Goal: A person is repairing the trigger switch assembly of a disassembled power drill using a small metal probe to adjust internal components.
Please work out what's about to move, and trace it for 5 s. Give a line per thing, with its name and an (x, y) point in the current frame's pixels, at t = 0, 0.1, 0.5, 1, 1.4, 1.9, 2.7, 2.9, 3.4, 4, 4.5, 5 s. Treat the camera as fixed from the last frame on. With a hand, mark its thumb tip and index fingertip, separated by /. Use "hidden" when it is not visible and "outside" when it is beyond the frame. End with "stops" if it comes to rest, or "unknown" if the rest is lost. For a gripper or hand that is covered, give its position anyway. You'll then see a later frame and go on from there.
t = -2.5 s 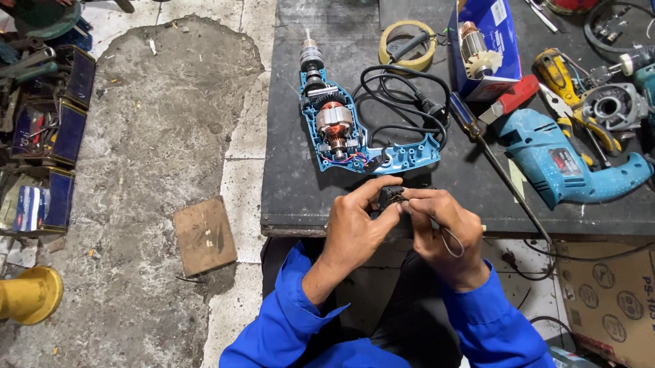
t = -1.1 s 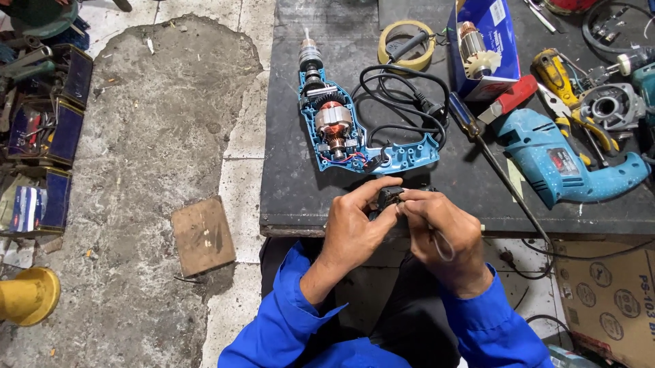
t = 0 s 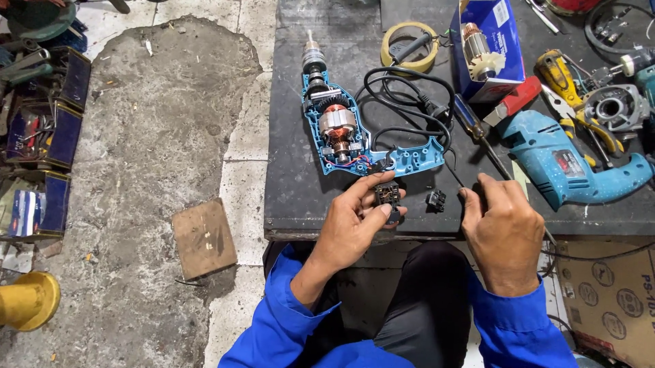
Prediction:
black trigger switch assembly: (388, 198) (387, 198) (386, 198) (393, 203) (397, 203) (400, 206) (403, 208) (402, 208) (400, 210) (406, 209) (408, 212) (413, 211)
left hand: (387, 206)/(395, 175) (389, 208)/(395, 175) (385, 205)/(394, 173) (388, 210)/(396, 168) (399, 221)/(392, 180) (394, 219)/(389, 178) (404, 239)/(407, 175) (402, 237)/(403, 177) (403, 232)/(406, 176) (406, 226)/(412, 182) (407, 223)/(411, 189) (416, 221)/(426, 184)
right hand: (464, 191)/(480, 176) (465, 191)/(482, 177) (477, 200)/(471, 177) (384, 237)/(401, 176) (386, 223)/(395, 180) (395, 215)/(398, 189) (394, 226)/(408, 187) (394, 225)/(406, 184) (394, 224)/(406, 181) (393, 221)/(411, 187) (397, 223)/(416, 188) (401, 217)/(426, 195)

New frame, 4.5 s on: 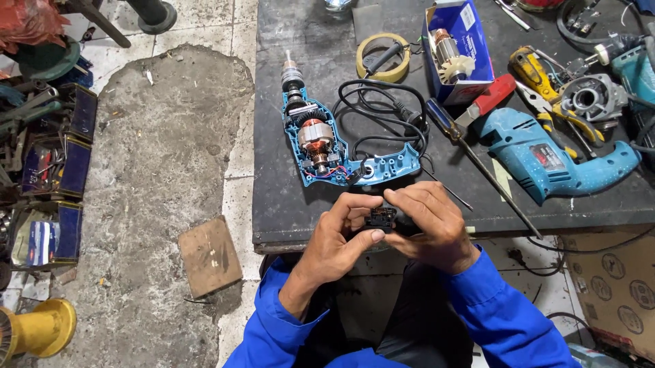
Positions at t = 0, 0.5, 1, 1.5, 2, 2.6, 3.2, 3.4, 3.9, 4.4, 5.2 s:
left hand: (381, 229)/(381, 196) (386, 227)/(391, 190) (379, 228)/(389, 197) (372, 227)/(383, 187) (367, 227)/(383, 189) (382, 227)/(389, 195) (368, 182)/(407, 192) (354, 173)/(406, 186) (337, 167)/(401, 186) (340, 167)/(396, 177) (338, 163)/(402, 190)
right hand: (372, 230)/(386, 195) (377, 224)/(398, 200) (372, 238)/(396, 204) (369, 256)/(391, 199) (370, 254)/(389, 201) (383, 231)/(393, 212) (393, 223)/(406, 211) (392, 219)/(405, 211) (389, 218)/(404, 209) (385, 221)/(395, 197) (381, 223)/(386, 206)

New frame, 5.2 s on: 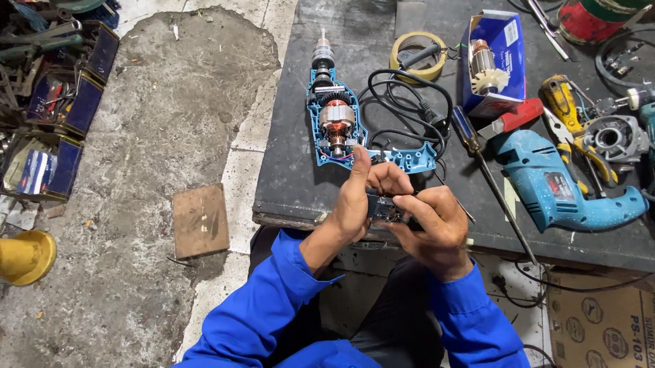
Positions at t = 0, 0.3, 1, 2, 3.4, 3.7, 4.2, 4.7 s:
left hand: (356, 147)/(412, 187) (360, 147)/(405, 183) (369, 149)/(408, 185) (368, 150)/(408, 186) (370, 147)/(408, 182) (366, 144)/(412, 179) (368, 146)/(408, 177) (359, 146)/(405, 177)
right hand: (385, 215)/(394, 199) (387, 213)/(396, 197) (387, 211)/(395, 196) (387, 212)/(397, 196) (389, 209)/(400, 192) (392, 207)/(405, 185) (387, 209)/(402, 185) (386, 209)/(409, 178)

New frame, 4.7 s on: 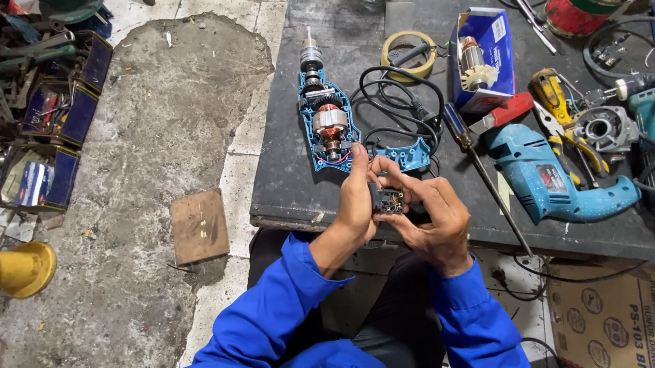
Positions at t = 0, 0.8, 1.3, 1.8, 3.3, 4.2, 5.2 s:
black trigger switch assembly: (387, 200) (368, 220) (359, 215) (356, 207) (367, 210) (370, 210) (373, 212)
thin metal probe with looped handle: (455, 191) (455, 191) (435, 186) (444, 192) (388, 228) (392, 233) (405, 230)
left hand: (352, 146)/(399, 175) (313, 194)/(353, 192) (307, 190)/(342, 192) (314, 181)/(347, 186) (327, 172)/(358, 191) stops
right hand: (381, 206)/(402, 175) (365, 238)/(393, 207) (452, 210)/(448, 191) (473, 198)/(464, 194) (382, 219)/(386, 219) (387, 218)/(382, 227) (392, 214)/(395, 219)

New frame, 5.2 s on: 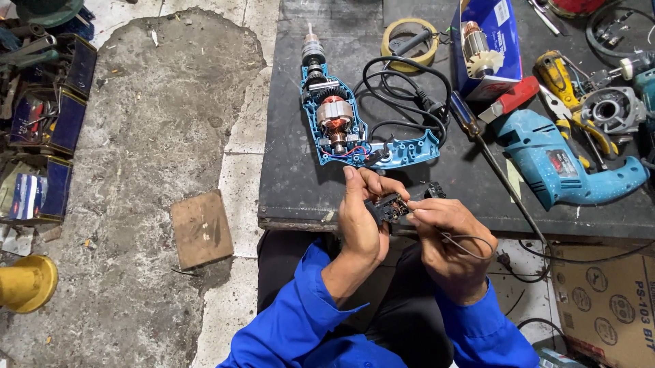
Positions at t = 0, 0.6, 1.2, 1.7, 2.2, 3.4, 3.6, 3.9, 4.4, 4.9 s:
black trigger switch assembly: (387, 209) (389, 209) (388, 211) (389, 212) (385, 213) (393, 221) stops
thin metal probe with looped handle: (445, 235) (448, 231) (450, 227) (451, 227) (452, 234) (456, 244) (456, 243) (457, 242) (455, 247) (454, 251)
left hand: (342, 169)/(371, 188) (346, 167)/(375, 190) (349, 167)/(377, 191) (352, 167)/(381, 192) (348, 161)/(381, 194) (355, 182)/(383, 205) stops
right hand: (410, 211)/(412, 216) (411, 206)/(418, 212) (413, 209)/(418, 214) (417, 217)/(421, 214) (417, 220)/(418, 219) (425, 230)/(426, 231) stops

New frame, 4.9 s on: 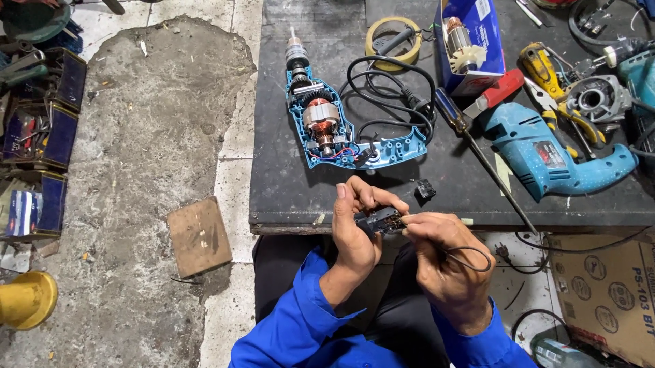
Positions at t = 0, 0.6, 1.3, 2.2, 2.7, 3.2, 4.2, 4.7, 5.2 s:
thin metal probe with looped handle: (441, 248) (441, 250) (451, 250) (439, 245) (439, 245) (436, 245) (442, 237) (457, 234) (458, 175)
right hand: (412, 228)/(410, 231) (414, 229)/(412, 231) (414, 231)/(416, 231) (409, 226)/(417, 222) (407, 225)/(412, 224) (408, 225)/(411, 223) (410, 222)/(414, 219) (423, 217)/(427, 220) (465, 181)/(485, 163)

